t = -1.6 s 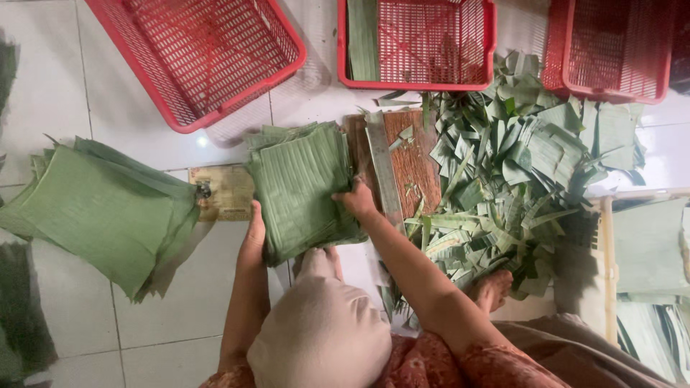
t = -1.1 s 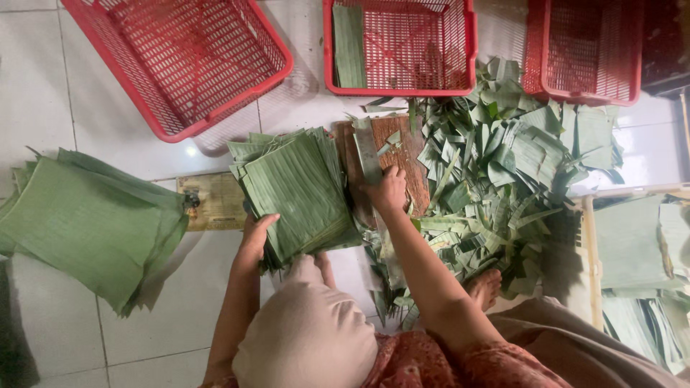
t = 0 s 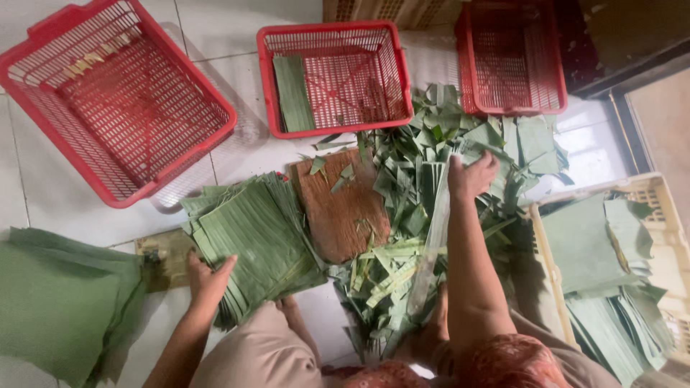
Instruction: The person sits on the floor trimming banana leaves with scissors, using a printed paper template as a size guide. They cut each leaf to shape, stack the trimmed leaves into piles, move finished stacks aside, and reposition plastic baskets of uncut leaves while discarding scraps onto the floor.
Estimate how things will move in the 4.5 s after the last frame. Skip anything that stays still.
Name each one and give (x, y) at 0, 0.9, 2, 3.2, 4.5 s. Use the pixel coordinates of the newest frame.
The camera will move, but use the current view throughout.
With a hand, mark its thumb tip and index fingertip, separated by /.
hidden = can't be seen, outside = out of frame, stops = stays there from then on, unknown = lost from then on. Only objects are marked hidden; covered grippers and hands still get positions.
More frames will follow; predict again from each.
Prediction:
stack of banana leaf sheets: (250, 244) (262, 224) stops
long metal ruler: (433, 237) (440, 221) stops
empty cream crate with brown label mark: (394, 9) outside (236, 41) stops
cream crate filled with banana leaves: (615, 280) (615, 280) (615, 280) (615, 280) (568, 280)
empty red plastic basket: (513, 56) (513, 56) (513, 56) (516, 61) (317, 62)
left hand: (234, 254)/(206, 240) (274, 186)/(234, 164) (273, 192)/(233, 172) (271, 189)/(230, 166) (518, 205)/(507, 205)
right hand: (449, 157)/(483, 149) outside outside (482, 114)/(491, 108) outside

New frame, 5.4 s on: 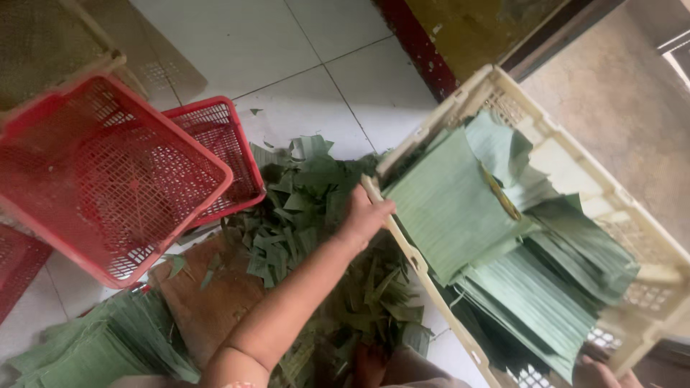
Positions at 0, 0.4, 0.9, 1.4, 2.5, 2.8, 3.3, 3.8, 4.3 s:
empty cream crate with brown label mark: outside outside outside outside outside outside outside (160, 382) (533, 300)
cream crate filled with banana leaves: (528, 237) (396, 118) (359, 90) (319, 9) (220, 69) stops
left hand: (392, 202)/(382, 192) (289, 91)/(280, 94) (332, 139)/(319, 133) (354, 217)/(334, 189) outside outside outside outside outside/(5, 342)
right hand: (592, 342)/(595, 331) (486, 191)/(481, 184) (443, 153)/(440, 160) (356, 96)/(378, 87) (311, 94)/(318, 55) (232, 184)/(213, 146) (50, 341)/outside outside (486, 338)/(489, 335)

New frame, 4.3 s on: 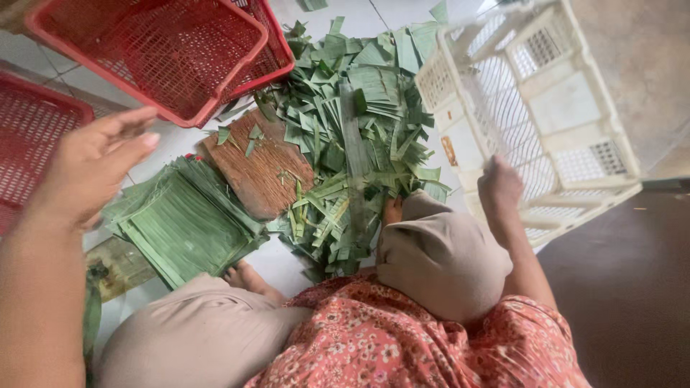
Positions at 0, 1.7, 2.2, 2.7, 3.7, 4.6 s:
stack of banana leaf sheets: (185, 224) (185, 224) (185, 224) (185, 224) (201, 225) (202, 224)
empty cream crate with brown label mark: (528, 124) (452, 154) stops
red basket holding cut leaf strips: (243, 43) (207, 37) outside (172, 22) (154, 98) (154, 98)
empty red plastic basket: (151, 48) outside (234, 57) (240, 91) hidden hidden
left hand: (151, 144)/(153, 115) (177, 91)/(176, 98) (73, 84)/(80, 84) (156, 103)/(142, 103) (171, 247)/(173, 257) (197, 247)/(192, 238)
right hand: (489, 170)/(492, 169) (473, 29)/(464, 22) (301, 44)/(282, 40) (298, 133)/(297, 107) (240, 230)/(256, 197) (237, 220)/(254, 199)

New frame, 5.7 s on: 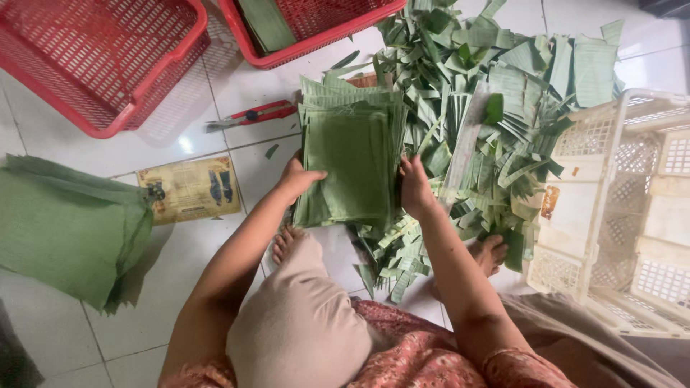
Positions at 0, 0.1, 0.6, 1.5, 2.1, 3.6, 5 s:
stack of banana leaf sheets: (348, 156) (348, 155) (391, 113) (363, 136) (365, 137) (373, 131) (347, 144)
yellow printed template card: (190, 190) (190, 190) (190, 190) (190, 190) (190, 190) (280, 143) (347, 146)
left hand: (325, 172)/(318, 152) (326, 174)/(317, 159) (338, 160)/(331, 137) (282, 105)/(264, 92) (307, 144)/(303, 132) (253, 147)/(241, 154) (309, 164)/(299, 166)
right hand: (415, 155)/(390, 151) (394, 165)/(395, 156) (390, 173)/(407, 150) (357, 168)/(350, 166) (346, 210)/(344, 202) (321, 159)/(331, 122) (366, 149)/(378, 117)

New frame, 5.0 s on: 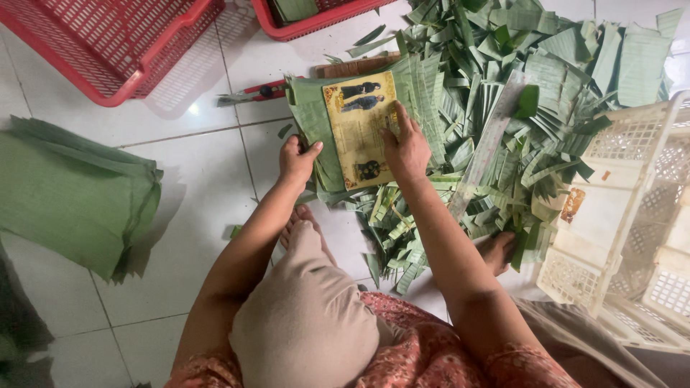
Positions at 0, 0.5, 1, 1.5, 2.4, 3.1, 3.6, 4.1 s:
yellow printed template card: (364, 129) (364, 127) (368, 120) (366, 132) (356, 131) (350, 136) stops
red utility knife: (261, 92) (261, 92) (256, 94) (230, 103) (414, 222) (398, 285) stops
pile of banana leaf scraps: (512, 113) (512, 113) (512, 113) (512, 113) (512, 113) (518, 102) (588, 83) (575, 82)
left hand: (321, 144)/(311, 146) (364, 164)/(374, 109) (386, 149)/(375, 114) (384, 161)/(371, 118) (364, 166)/(363, 111) (361, 168)/(359, 116) stops
right hand: (384, 133)/(400, 101) (385, 132)/(397, 99) (285, 99)/(281, 91) (256, 97)/(248, 85) (406, 242)/(414, 226) (448, 163)/(453, 109) (563, 105)/(579, 77) (458, 103)/(451, 79)

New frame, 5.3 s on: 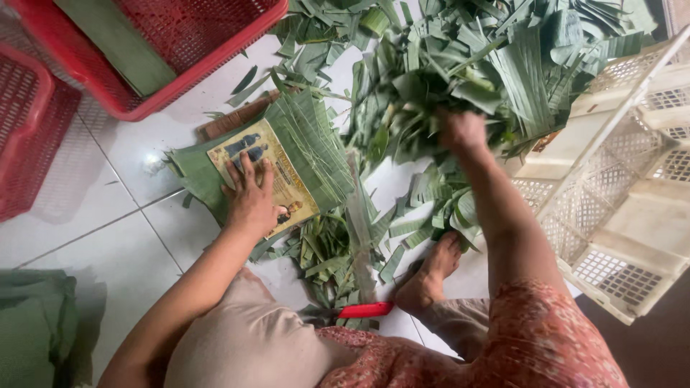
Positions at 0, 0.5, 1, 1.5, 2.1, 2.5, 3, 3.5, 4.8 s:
long metal ruler: (360, 228) (360, 228) (360, 228) (360, 228) (360, 228) (360, 228) (360, 228) (360, 228) (413, 169)
empty cream crate with brown label mark: (609, 178) (609, 178) (625, 183) (655, 177) (398, 168) (472, 147) (627, 204) (598, 214) (559, 240)
pile of banana leaf scraps: (474, 81) (474, 29) outside stops
left hand: (284, 209)/(265, 160) (283, 210)/(265, 161) (285, 206)/(265, 156) (286, 201)/(266, 150) (285, 202)/(265, 150) (284, 198)/(263, 147) (282, 198)/(263, 146) (279, 197)/(260, 145) (287, 202)/(274, 151)
right hand: (446, 126)/(448, 109) (336, 97)/(314, 74) (566, 127)/(614, 115) outside (440, 162)/(463, 115) (496, 120)/(530, 69) outside (654, 281)/(660, 262) (411, 192)/(422, 175)

